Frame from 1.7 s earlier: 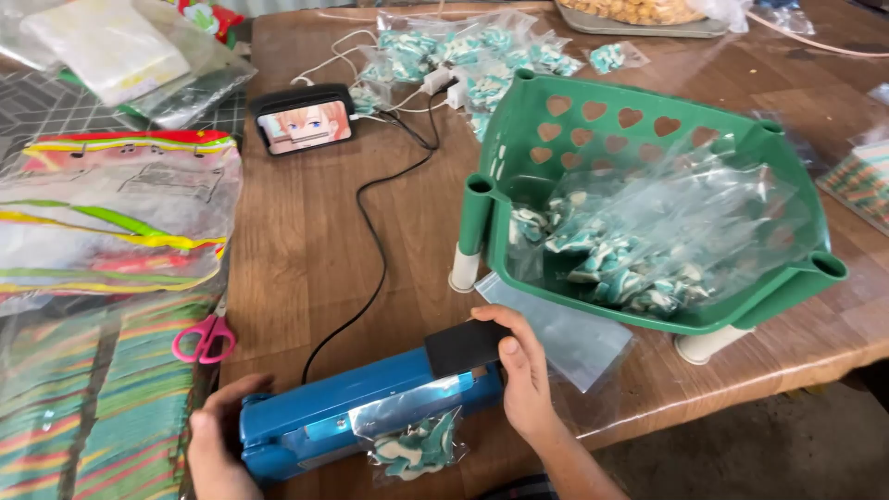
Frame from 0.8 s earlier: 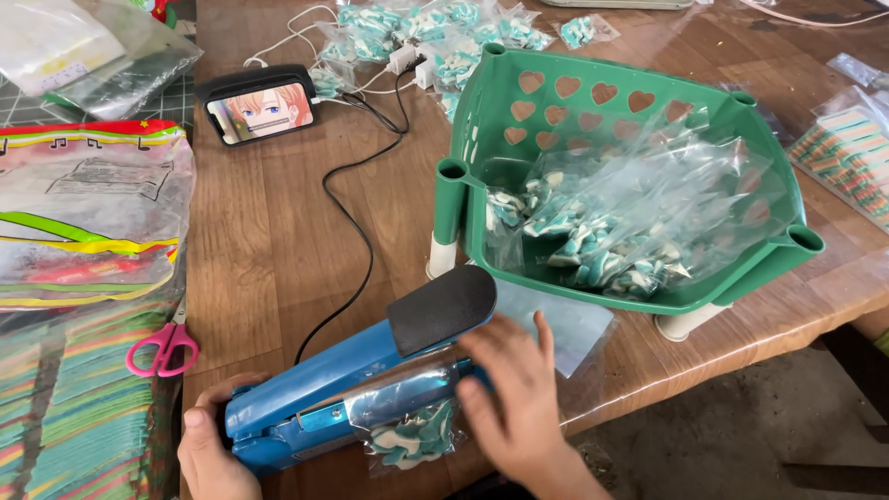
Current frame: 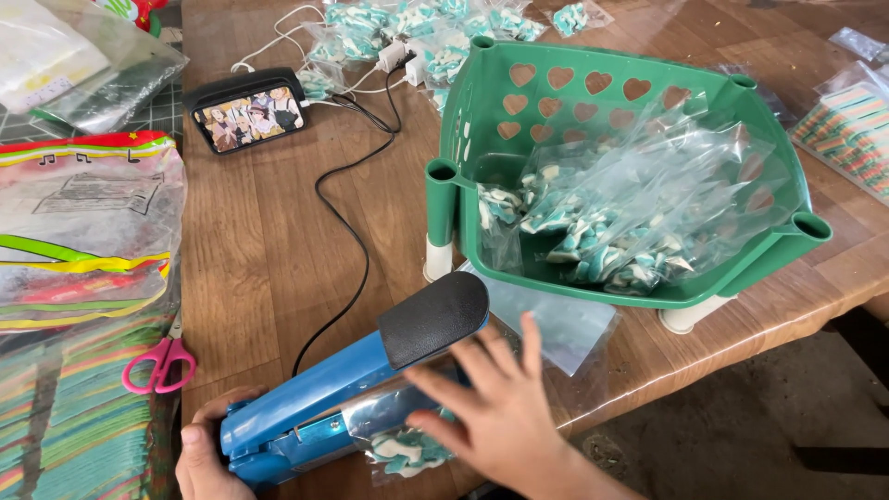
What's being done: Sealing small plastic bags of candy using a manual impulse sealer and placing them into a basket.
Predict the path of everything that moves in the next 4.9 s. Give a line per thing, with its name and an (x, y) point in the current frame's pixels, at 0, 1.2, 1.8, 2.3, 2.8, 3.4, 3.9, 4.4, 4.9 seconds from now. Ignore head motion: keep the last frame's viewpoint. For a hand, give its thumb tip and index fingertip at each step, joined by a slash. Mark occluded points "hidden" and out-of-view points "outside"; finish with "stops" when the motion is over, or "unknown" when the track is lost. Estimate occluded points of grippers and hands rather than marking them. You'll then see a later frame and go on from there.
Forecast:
small clear bag of blue-white candy: (397, 435) (390, 456) (445, 219) outside hidden hidden hidden hidden hidden
small clear bag of blue-white candy: hidden hidden hidden hidden (570, 146) (552, 456) (495, 460) (462, 459) (438, 430)
left hand: (189, 427)/(251, 406) (372, 489)/(345, 455) unknown
right hand: (402, 418)/(410, 369) (439, 421)/(442, 437) unknown

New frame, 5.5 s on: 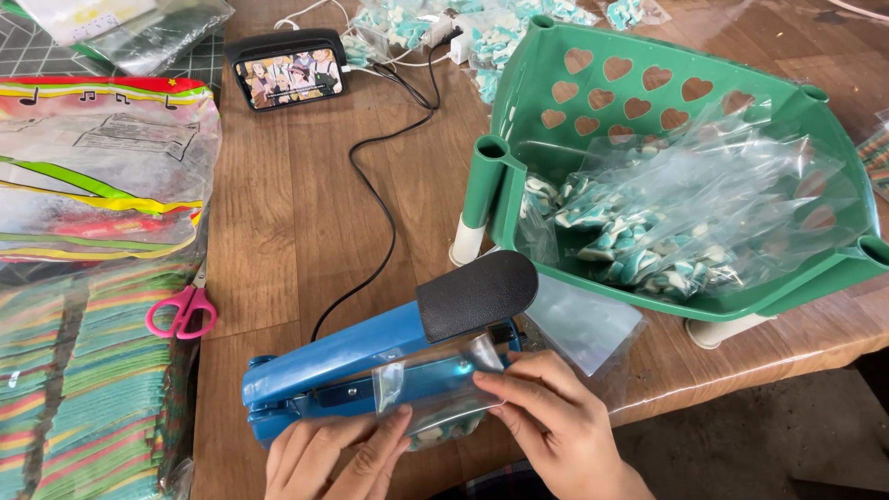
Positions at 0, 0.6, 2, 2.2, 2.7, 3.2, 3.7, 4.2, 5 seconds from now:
blue impulse sealer: (386, 353) (386, 353) (386, 353) (386, 353) (386, 353) (386, 353) (385, 356) (384, 375) (394, 370)
small clear bag of blue-white candy: (442, 399) (426, 404) (428, 406) (424, 407) (423, 406) (423, 408) stops
left hand: (398, 426)/(406, 402) (383, 408)/(373, 385) (381, 365)/(401, 343) (377, 366)/(395, 350) (370, 365)/(394, 346) (366, 371)/(395, 347) (366, 354)/(374, 359) (356, 319)/(393, 346) (423, 376)/(421, 325)
right hand: (498, 401)/(482, 374) (431, 377)/(435, 378) (462, 314)/(461, 328) (464, 313)/(461, 327) (467, 315)/(473, 334) (474, 314)/(483, 336) (476, 350)/(459, 250) (527, 303)/(497, 299) (537, 310)/(495, 300)

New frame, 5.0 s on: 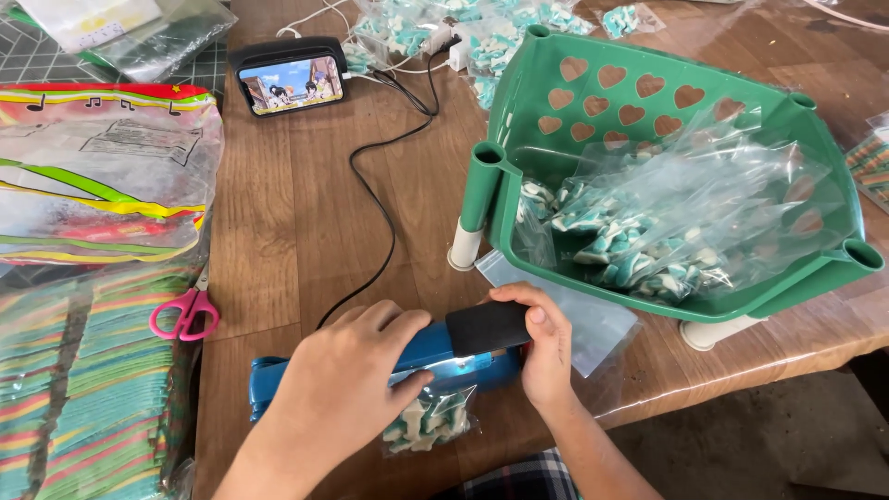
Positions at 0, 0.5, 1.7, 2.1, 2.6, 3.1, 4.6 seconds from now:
left hand: (424, 374)/(422, 324) (387, 376)/(363, 314) (255, 391)/(276, 353) stops
right hand: (535, 308)/(494, 299) (538, 307)/(496, 299) (541, 308)/(496, 297) (542, 306)/(496, 299) (542, 306)/(496, 299) (541, 308)/(496, 298) (546, 291)/(502, 277)

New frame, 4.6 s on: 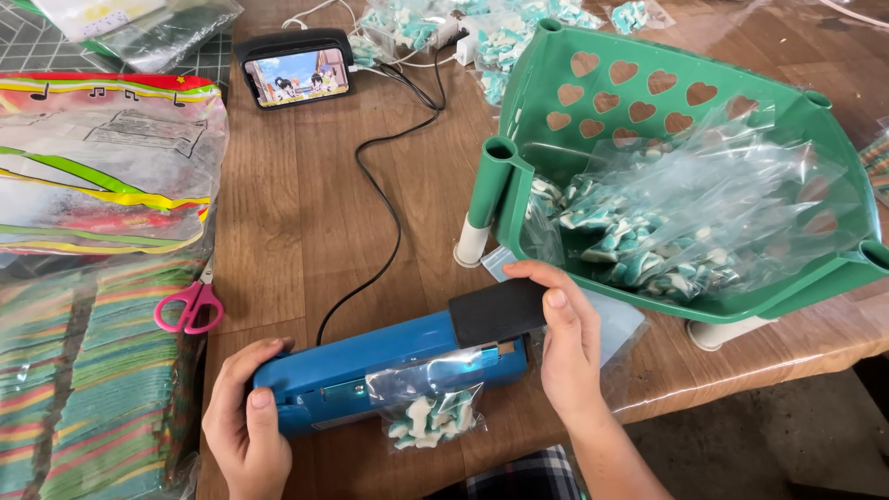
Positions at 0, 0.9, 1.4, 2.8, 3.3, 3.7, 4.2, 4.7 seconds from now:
small clear bag of blue-white candy: (429, 404) (414, 405) (426, 407) hidden (613, 483) outside hidden hidden
small clear bag of blue-white candy: hidden hidden hidden hidden hidden hidden (610, 174) (658, 314)
left hand: (260, 387)/(279, 350) (253, 389)/(275, 349) (252, 391)/(273, 350) (433, 465)/outside (421, 461)/(402, 483) (411, 451)/(410, 457) (415, 452)/(412, 456) (539, 480)/(517, 422)
right hand: (556, 289)/(511, 275) (355, 421)/(364, 368) (465, 382)/(467, 344) (460, 493)/(435, 437) outside (713, 98)/(699, 76) (650, 128)/(651, 127) (713, 277)/(811, 177)

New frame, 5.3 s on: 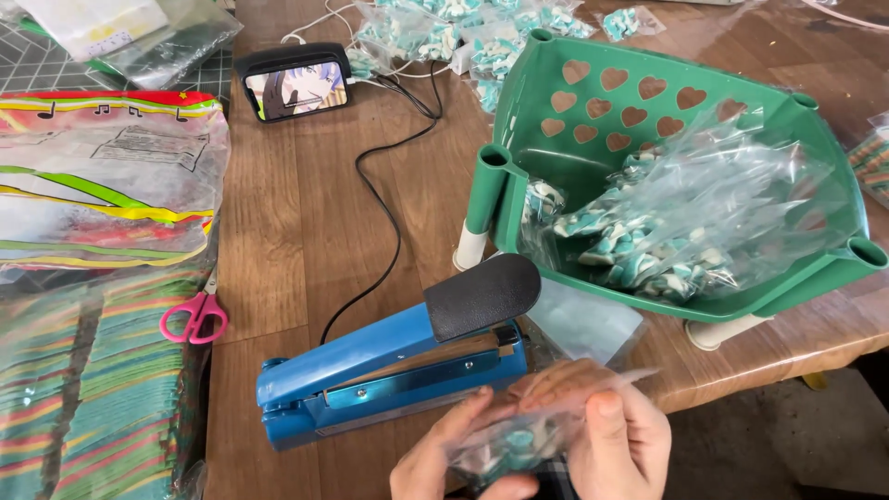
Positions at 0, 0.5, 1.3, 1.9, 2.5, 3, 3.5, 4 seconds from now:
small clear bag of blue-white candy: (517, 435) (494, 436) (447, 394) (441, 402) (432, 407) stops
left hand: (528, 470)/(488, 390) (428, 445)/(458, 452) (409, 427)/(412, 407) (397, 410)/(401, 407) (384, 322)/(393, 329) (386, 360)/(397, 361) (378, 370)/(397, 351) (379, 366)/(392, 349)
right hand: (606, 401)/(543, 404) (577, 418)/(539, 398) (500, 396)/(491, 374) (470, 397)/(460, 379) (435, 357)/(439, 365) (466, 346)/(454, 305) (468, 343)/(454, 310) (463, 341)/(449, 315)

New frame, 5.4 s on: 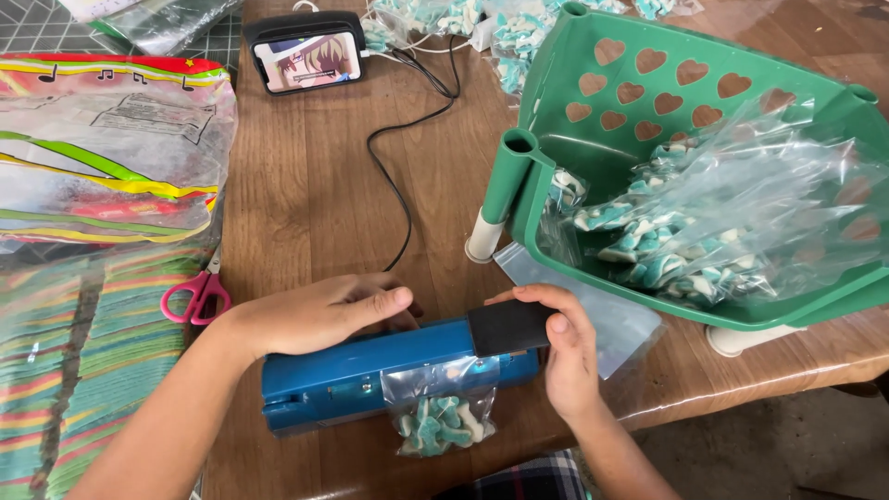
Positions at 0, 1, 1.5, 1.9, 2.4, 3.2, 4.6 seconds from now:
left hand: (411, 296)/(413, 343) (504, 408)/(500, 388) (480, 450)/(496, 432) (309, 418)/(249, 371) (285, 406)/(260, 344) stops

